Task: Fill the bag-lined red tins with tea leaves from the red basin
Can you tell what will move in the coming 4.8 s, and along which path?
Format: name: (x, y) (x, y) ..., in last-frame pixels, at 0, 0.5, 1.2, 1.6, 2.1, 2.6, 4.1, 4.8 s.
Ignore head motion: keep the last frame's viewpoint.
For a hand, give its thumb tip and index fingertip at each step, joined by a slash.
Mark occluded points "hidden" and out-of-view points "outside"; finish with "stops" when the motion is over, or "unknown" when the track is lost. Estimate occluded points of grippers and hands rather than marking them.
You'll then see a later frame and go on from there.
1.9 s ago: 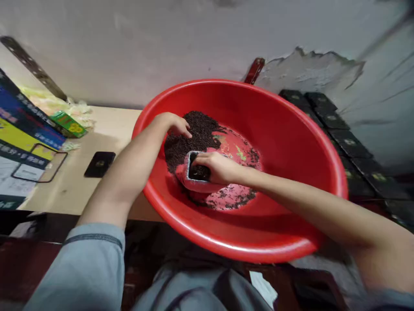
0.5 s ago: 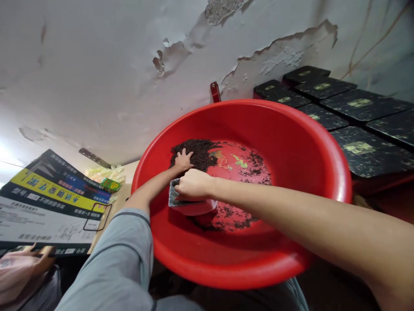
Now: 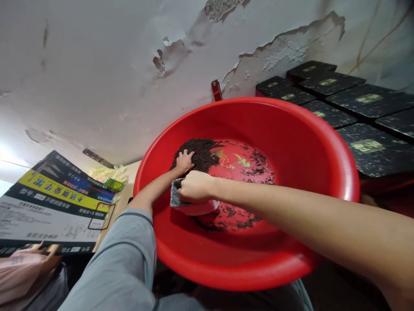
loose dark tea leaves: (197, 155) (195, 154) (188, 154) (192, 181) (192, 182) (188, 159) stops
left hand: (193, 165)/(194, 153) (192, 162)/(193, 153) (188, 163)/(192, 152) (192, 188)/(197, 177) (194, 195)/(198, 189) (201, 197)/(208, 184) (200, 190)/(201, 185) (205, 193)/(194, 184)
right hand: (181, 195)/(188, 194) (174, 201)/(182, 192) (186, 154)/(194, 153) (196, 136)/(207, 138) (196, 143)/(208, 142) (199, 145)/(209, 144) (203, 139)/(212, 143) (203, 162)/(210, 162)

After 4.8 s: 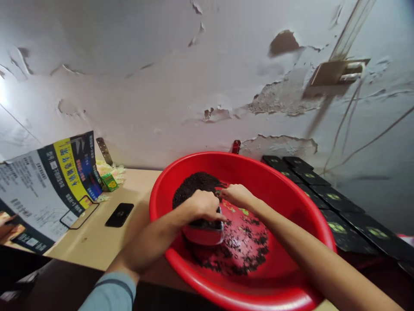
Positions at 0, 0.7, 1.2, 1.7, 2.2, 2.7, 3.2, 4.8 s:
loose dark tea leaves: (196, 185) (196, 185) (196, 185) (200, 191) (204, 188) (204, 186) (201, 214) (207, 191)
left hand: (226, 220)/(212, 209) (227, 214)/(223, 214) (220, 194)/(218, 189) (206, 169)/(200, 177) (203, 173)/(198, 180) (199, 171)/(196, 181) (199, 179)/(195, 183) (192, 206)/(194, 200)
right hand: (221, 193)/(225, 196) (239, 184)/(241, 182) (223, 212)/(233, 193) (201, 195)/(205, 184) (205, 190)/(204, 185) (200, 189)/(199, 182) (198, 217)/(197, 213) (212, 195)/(210, 198)

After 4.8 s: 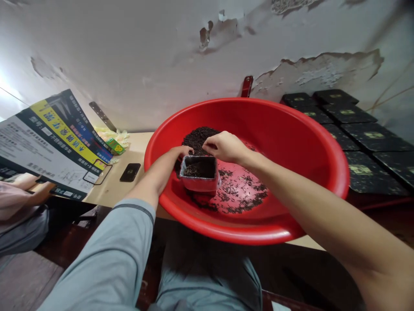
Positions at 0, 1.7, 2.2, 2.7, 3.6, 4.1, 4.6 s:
loose dark tea leaves: (198, 140) (198, 140) (198, 140) (198, 140) (195, 157) (198, 141) (198, 141)
left hand: (191, 162)/(194, 156) (199, 135)/(199, 138) unknown
right hand: (205, 148)/(204, 151) (199, 162)/(193, 159) (206, 172)/(196, 171) (209, 164)/(204, 171) (216, 149)/(213, 152) (205, 169)/(198, 167) (206, 169)/(200, 174)

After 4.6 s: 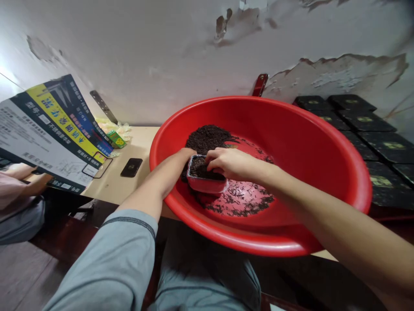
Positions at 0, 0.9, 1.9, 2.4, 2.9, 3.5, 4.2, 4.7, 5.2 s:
loose dark tea leaves: (208, 138) (206, 155) (209, 139) (209, 139) (217, 157) (220, 165) (209, 140) stops
left hand: (197, 167)/(197, 167) (203, 164)/(210, 163) unknown
right hand: (215, 169)/(208, 174) (226, 151)/(222, 155) (208, 163)/(204, 164) (218, 151)/(216, 154) (230, 137)/(226, 139) (232, 137)/(228, 141) (221, 173)/(215, 176) (221, 172)/(215, 174) (222, 160)/(217, 164)

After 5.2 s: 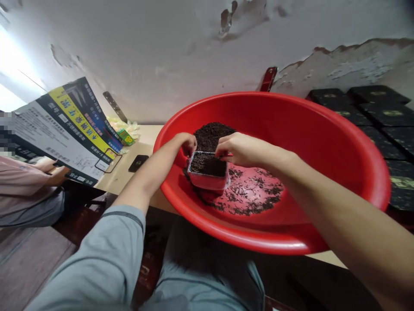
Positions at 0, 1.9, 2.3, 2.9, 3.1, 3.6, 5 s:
loose dark tea leaves: (210, 136) (210, 136) (210, 136) (218, 147) (220, 150) (218, 151) (213, 137)
right hand: (222, 156)/(218, 160) (193, 182)/(193, 159) (227, 121)/(219, 119) (230, 128)/(232, 123) (232, 129)/(232, 126) (231, 148)/(230, 146) (224, 130)/(229, 142)

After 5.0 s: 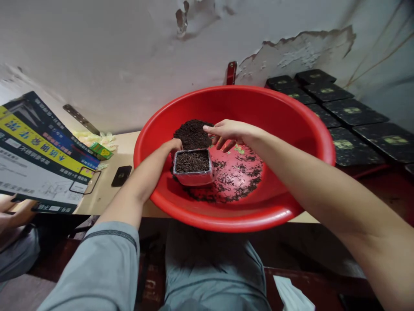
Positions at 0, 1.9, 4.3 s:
right hand: (201, 127)/(208, 138) (200, 147)/(205, 145) (204, 146)/(210, 143)

